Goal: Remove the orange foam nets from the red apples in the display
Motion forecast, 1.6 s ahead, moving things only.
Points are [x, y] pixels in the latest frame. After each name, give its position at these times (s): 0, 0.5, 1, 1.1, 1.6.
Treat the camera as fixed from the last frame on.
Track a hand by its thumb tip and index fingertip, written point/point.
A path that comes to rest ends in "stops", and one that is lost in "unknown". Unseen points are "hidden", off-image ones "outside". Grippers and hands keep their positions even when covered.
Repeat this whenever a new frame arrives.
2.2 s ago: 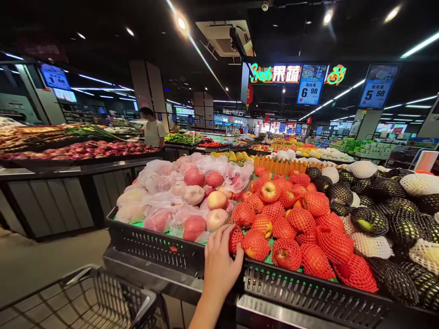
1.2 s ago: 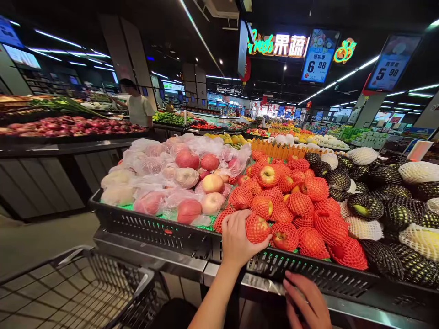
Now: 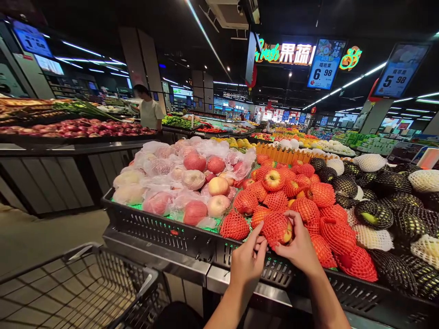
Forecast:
red-yellow apple: [279, 229] [275, 234] [271, 237] [271, 238] [286, 219]
orange foam net: [275, 228] [202, 216] [41, 318] [69, 324] [98, 323]
red-yellow apple: [261, 218] [261, 218] [261, 218] [261, 218] [268, 226]
orange foam net: [261, 218] [261, 218] [261, 218] [261, 218] [268, 226]
left hand: [260, 243]/[262, 222] [182, 233]/[181, 221] [126, 266]/[82, 293] [147, 248]/[125, 257] [271, 233]/[265, 205]
right hand: [275, 242]/[281, 217] [268, 246]/[278, 222] [266, 250]/[272, 224] [265, 250]/[273, 225] [278, 226]/[292, 212]

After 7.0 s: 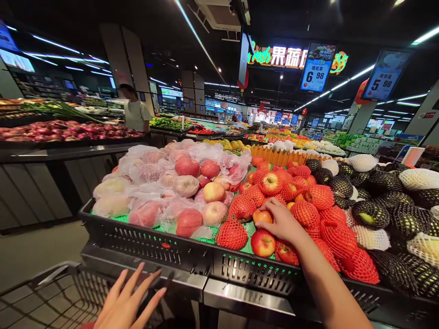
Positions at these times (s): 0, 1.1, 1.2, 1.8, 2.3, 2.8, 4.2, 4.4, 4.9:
red-yellow apple: [232, 235] [232, 235] [232, 235] [232, 235] [235, 233] [233, 236] [238, 233] [240, 232] [249, 215]
orange foam net: [232, 235] [232, 235] [232, 235] [232, 235] [235, 233] [232, 237] [241, 242] hidden hidden
right hand: [258, 223]/[261, 214] [264, 222]/[262, 210] [264, 222]/[260, 205] [262, 221]/[257, 209] [255, 223]/[258, 209] [261, 221]/[260, 212] [261, 210]/[259, 211] [263, 207]/[260, 209] [252, 230]/[246, 202]

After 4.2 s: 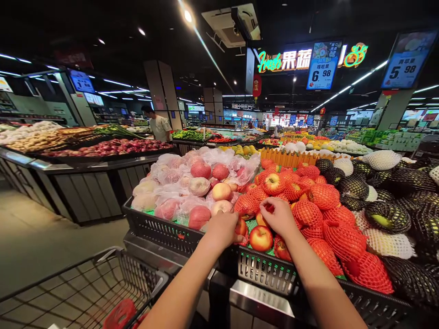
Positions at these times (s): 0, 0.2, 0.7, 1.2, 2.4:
red-yellow apple: [239, 228] [240, 227] [245, 210] [252, 214] [242, 232]
left hand: [238, 239]/[238, 222] [240, 233]/[240, 217] [252, 218]/[238, 202] [258, 223]/[241, 206] [247, 235]/[246, 222]
right hand: [262, 208]/[260, 210] [264, 206]/[261, 207] [252, 226]/[247, 200] [257, 219]/[251, 206] [281, 193]/[282, 190]

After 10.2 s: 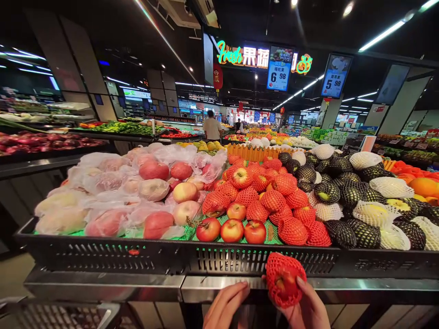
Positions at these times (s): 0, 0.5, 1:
dark red apple: [285, 282] [285, 287] [264, 300]
orange foam net: [284, 275] [288, 278] [294, 274]
right hand: [295, 277]/[275, 267] [297, 286]/[277, 268] [310, 270]/[297, 259]

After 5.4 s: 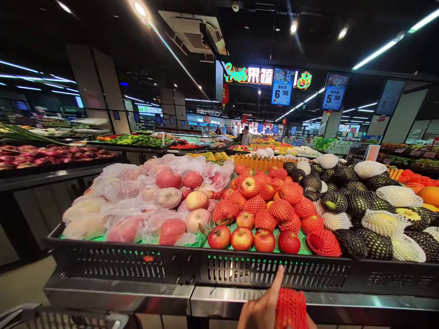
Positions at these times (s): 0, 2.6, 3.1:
red-yellow apple: [291, 312] [275, 290] [308, 231]
orange foam net: [291, 309] hidden [325, 241]
left hand: [284, 306]/[278, 266] [304, 308]/[267, 267] [304, 240]/[305, 219]

